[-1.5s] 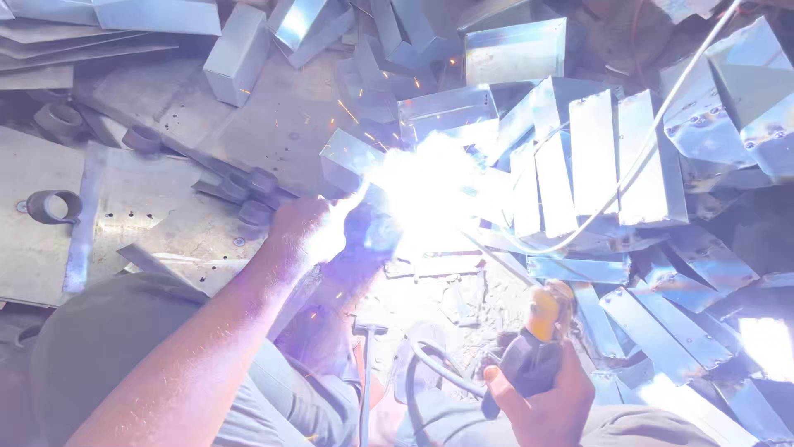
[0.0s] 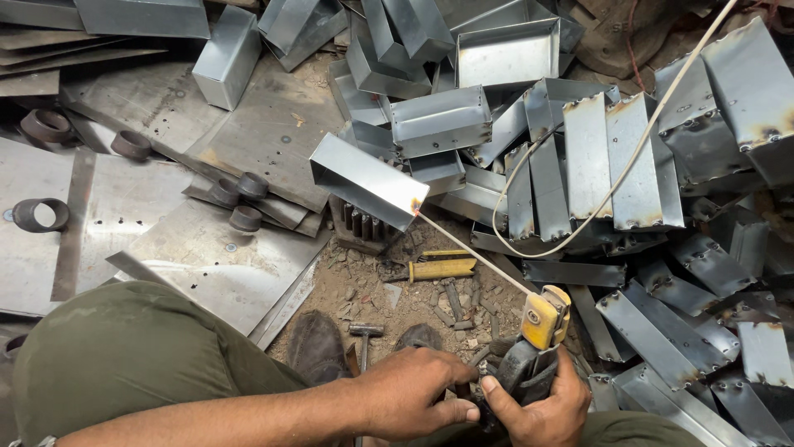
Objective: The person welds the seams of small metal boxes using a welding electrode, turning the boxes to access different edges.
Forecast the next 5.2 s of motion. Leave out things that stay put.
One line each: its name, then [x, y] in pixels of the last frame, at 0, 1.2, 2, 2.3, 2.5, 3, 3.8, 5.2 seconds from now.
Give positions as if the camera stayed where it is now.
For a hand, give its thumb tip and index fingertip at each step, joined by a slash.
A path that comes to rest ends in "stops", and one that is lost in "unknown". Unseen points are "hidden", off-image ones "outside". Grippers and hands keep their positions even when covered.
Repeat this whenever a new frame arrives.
yellow and black electrode holder with welding rod: [535, 345] [553, 346] [535, 334] [534, 334] [533, 333] [548, 331] [534, 318] [542, 315]
left hand: [473, 418]/[472, 382] [474, 423]/[481, 377] [476, 428]/[471, 381] [475, 426]/[465, 387] [475, 426]/[466, 391] [472, 424]/[479, 370] [473, 419]/[472, 378] [476, 420]/[479, 357]
right hand: [490, 377]/[516, 344] [500, 375]/[522, 338] [486, 360]/[513, 331] [485, 360]/[513, 332] [485, 359]/[513, 333] [497, 355]/[521, 323] [489, 345]/[513, 319] [498, 343]/[518, 328]

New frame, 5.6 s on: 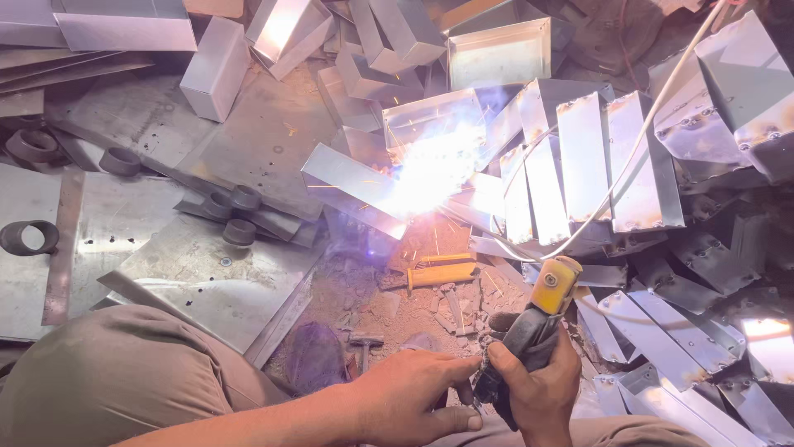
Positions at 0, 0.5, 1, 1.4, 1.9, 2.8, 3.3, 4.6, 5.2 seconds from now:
rectangular sheet-metal box: [361, 191] [361, 191] [353, 187] [348, 205] [371, 203] [361, 190] stops
yellow and black electrode holder with welding rod: [540, 317] [554, 317] [551, 310] [555, 313] [548, 317] [525, 325] [524, 326] [529, 326] [531, 326]
left hand: [475, 426]/[478, 367] [427, 302]/[417, 307] [344, 173]/[348, 170] [361, 190]/[371, 178] [368, 221]/[389, 160] [485, 410]/[472, 365] [486, 412]/[466, 374] stops
right hand: [498, 347]/[511, 324] [507, 342]/[526, 315] [505, 335]/[528, 317] [508, 338]/[530, 316] [501, 344]/[519, 317] [480, 350]/[508, 328] [478, 352]/[510, 335] [483, 354]/[507, 329] [483, 353]/[514, 338]

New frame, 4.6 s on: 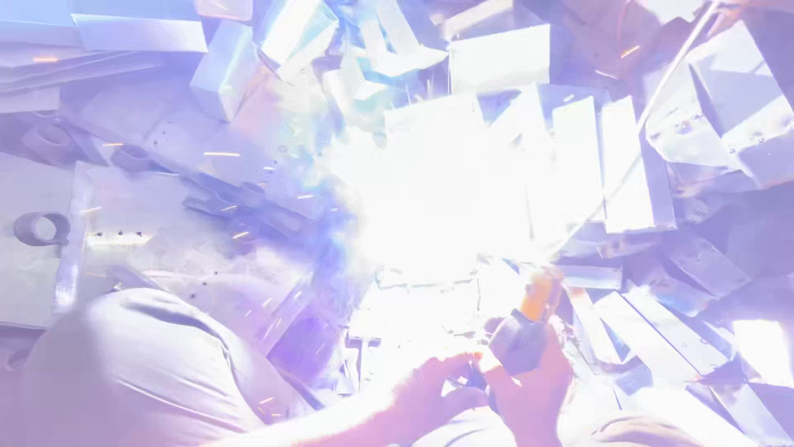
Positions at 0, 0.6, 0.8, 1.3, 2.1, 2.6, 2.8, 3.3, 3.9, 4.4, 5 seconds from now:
yellow and black electrode holder with welding rod: [528, 323] [530, 323] [532, 323] [530, 324] [540, 330] [532, 333] [531, 333] [530, 333] [529, 332] [537, 338] [528, 342]
left hand: [484, 403]/[476, 370] [486, 407]/[470, 371] [486, 409]/[472, 372] [487, 410]/[471, 372] [485, 419]/[476, 378] [486, 423]/[478, 377] [485, 423]/[476, 375] [484, 422]/[475, 377] [484, 420]/[483, 377] [482, 427]/[473, 384] [484, 435]/[468, 394]
right hand: [483, 350]/[507, 327] [483, 348]/[513, 335] [485, 350]/[513, 332] [483, 350]/[514, 337] [494, 362]/[512, 335] [487, 362]/[507, 334] [486, 362]/[507, 335] [487, 362]/[509, 339] [488, 364]/[507, 339] [492, 370]/[509, 338] [486, 375]/[504, 343]

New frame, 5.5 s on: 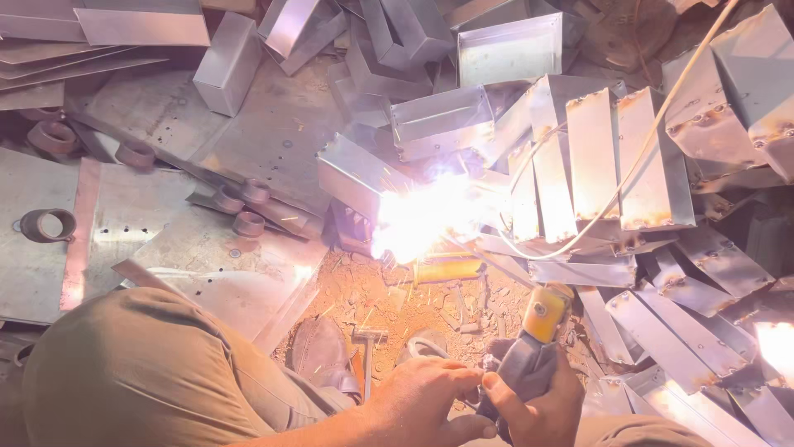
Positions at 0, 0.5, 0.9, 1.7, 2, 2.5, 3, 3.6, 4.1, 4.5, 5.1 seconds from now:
yellow and black electrode holder with welding rod: [533, 343] [557, 338] [559, 332] [551, 327] [544, 325] [537, 328] [515, 337] [514, 341] [517, 337] [490, 352] [505, 337]
left hand: [489, 432]/[491, 394] [491, 431]/[485, 381] [368, 327]/[366, 289] [361, 200]/[367, 192] [378, 161]/[378, 165] [356, 200]/[352, 200] [330, 217]/[363, 187] [327, 223]/[366, 188] [322, 223]/[368, 187] stops
right hand: [496, 379]/[512, 345] [510, 371]/[527, 340] [512, 357]/[534, 335] [504, 353]/[524, 330] [498, 349]/[519, 329] [490, 352]/[516, 330] [471, 364]/[503, 342] [471, 368]/[500, 343] [479, 362]/[500, 344] [463, 363]/[502, 335] [462, 361]/[491, 341]

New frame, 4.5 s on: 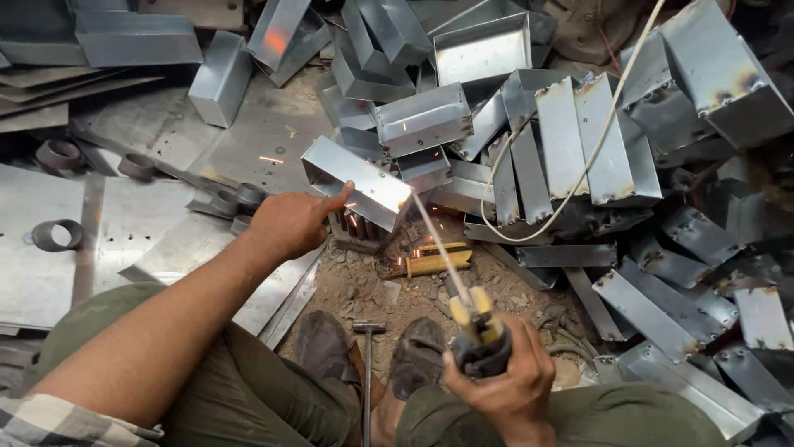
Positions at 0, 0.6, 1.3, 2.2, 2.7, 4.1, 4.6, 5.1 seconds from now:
yellow and black electrode holder with welding rod: [480, 338] [493, 322] [494, 319] [507, 308] [509, 309] [516, 304] [509, 306] [508, 305]
left hand: [312, 228]/[350, 187] [312, 228]/[352, 185] [310, 227]/[347, 187] [314, 231]/[350, 183] [313, 229]/[351, 184] [382, 278]/[381, 256] [464, 379]/[450, 354] [461, 380]/[457, 352]
right hand: [454, 349]/[491, 320] [453, 348]/[481, 327] [456, 351]/[484, 333] [469, 342]/[487, 323] [469, 343]/[485, 324] [473, 333]/[491, 317] stops

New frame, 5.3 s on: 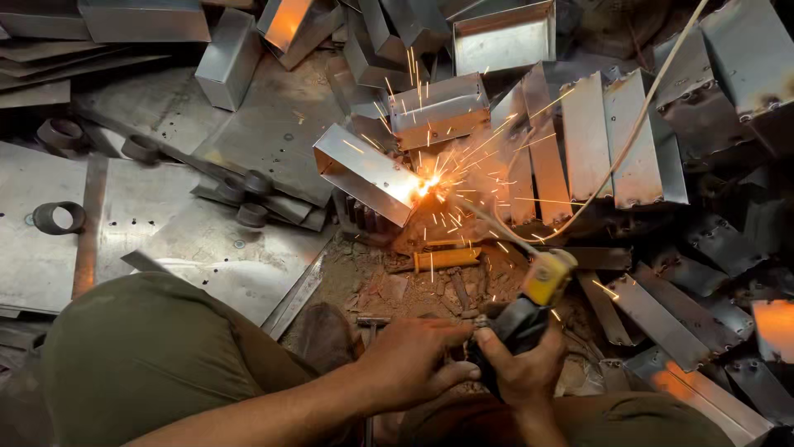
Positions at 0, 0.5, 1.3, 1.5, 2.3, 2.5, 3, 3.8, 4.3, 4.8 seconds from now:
yellow and black electrode holder with welding rod: [531, 307] [527, 301] [522, 298] [536, 297] [535, 289] [539, 287] [535, 289] [524, 296] [517, 301] [517, 307]
left hand: [475, 380]/[465, 349] [476, 379]/[466, 344] [472, 375]/[470, 348] [475, 375]/[476, 329] [359, 170]/[357, 173] [361, 168]/[363, 174] [369, 170]/[372, 164] [382, 214]/[407, 158] [480, 382]/[458, 352] [480, 381]/[467, 352]
right hand: [489, 334]/[504, 305] [482, 325]/[507, 317] [481, 324]/[498, 306] [491, 322]/[503, 304] [491, 311]/[505, 298] [494, 307]/[509, 294] [491, 307]/[508, 293] [478, 316]/[503, 303] [473, 323]/[502, 308] [477, 328]/[499, 303]

